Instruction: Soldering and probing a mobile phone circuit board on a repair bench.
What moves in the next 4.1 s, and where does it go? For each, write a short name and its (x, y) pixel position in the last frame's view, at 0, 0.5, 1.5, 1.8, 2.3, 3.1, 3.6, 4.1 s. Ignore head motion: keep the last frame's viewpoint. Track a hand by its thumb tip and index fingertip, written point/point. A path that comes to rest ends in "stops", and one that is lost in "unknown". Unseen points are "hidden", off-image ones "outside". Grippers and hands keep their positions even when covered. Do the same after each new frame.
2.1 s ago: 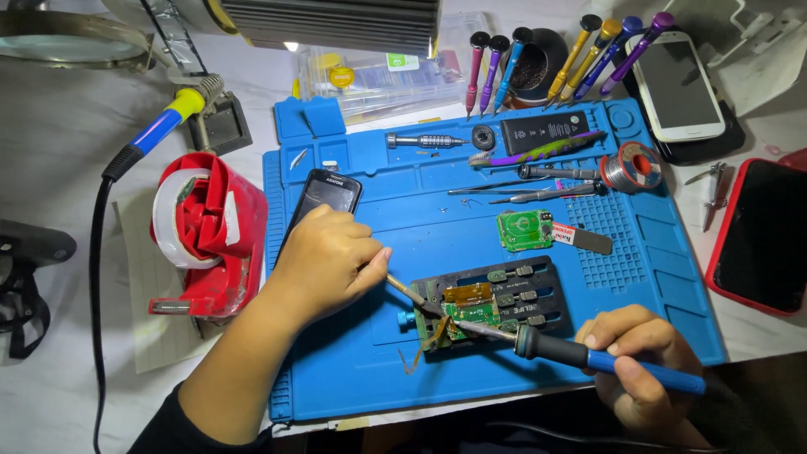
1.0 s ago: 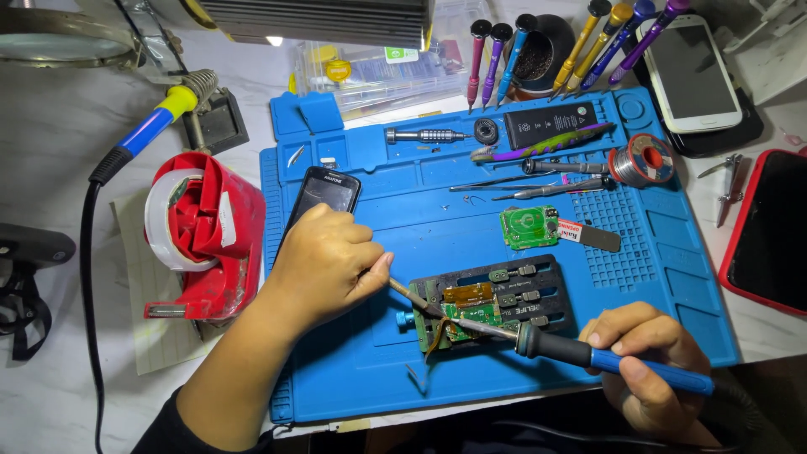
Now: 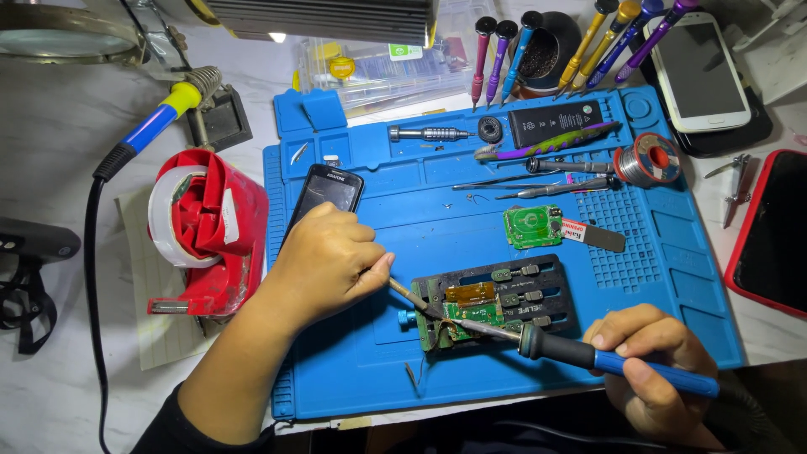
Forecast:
right hand: (632, 367)/(626, 358) (626, 369)/(622, 360) (627, 372)/(621, 362) (616, 373)/(610, 361) (624, 371)/(617, 362) (628, 371)/(623, 364) (623, 374)/(617, 364) (615, 370)/(611, 361)

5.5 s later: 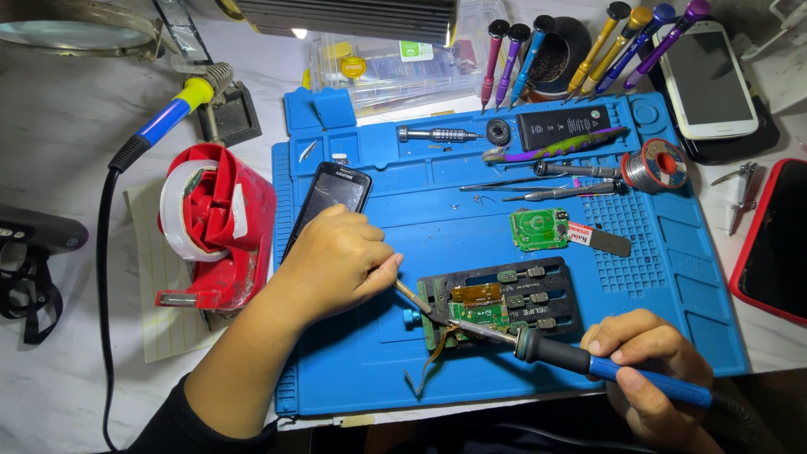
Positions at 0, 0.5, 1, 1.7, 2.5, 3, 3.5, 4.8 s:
soldering iron with blue and black handle: (572, 359) (571, 361) (569, 360) (568, 360) (565, 360) (569, 360) (581, 360) (581, 384)
right hand: (623, 376)/(617, 366) (619, 381)/(614, 368) (620, 382)/(613, 366) (619, 378)/(613, 368) (611, 380)/(609, 369) (618, 378)/(614, 369) (633, 376)/(629, 366) (641, 410)/(641, 403)

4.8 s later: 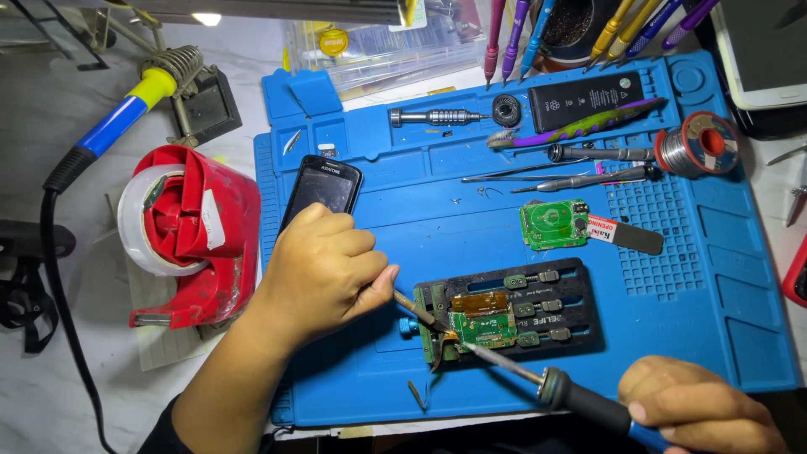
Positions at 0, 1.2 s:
right hand: (671, 448)/(672, 440) (656, 437)/(648, 428)

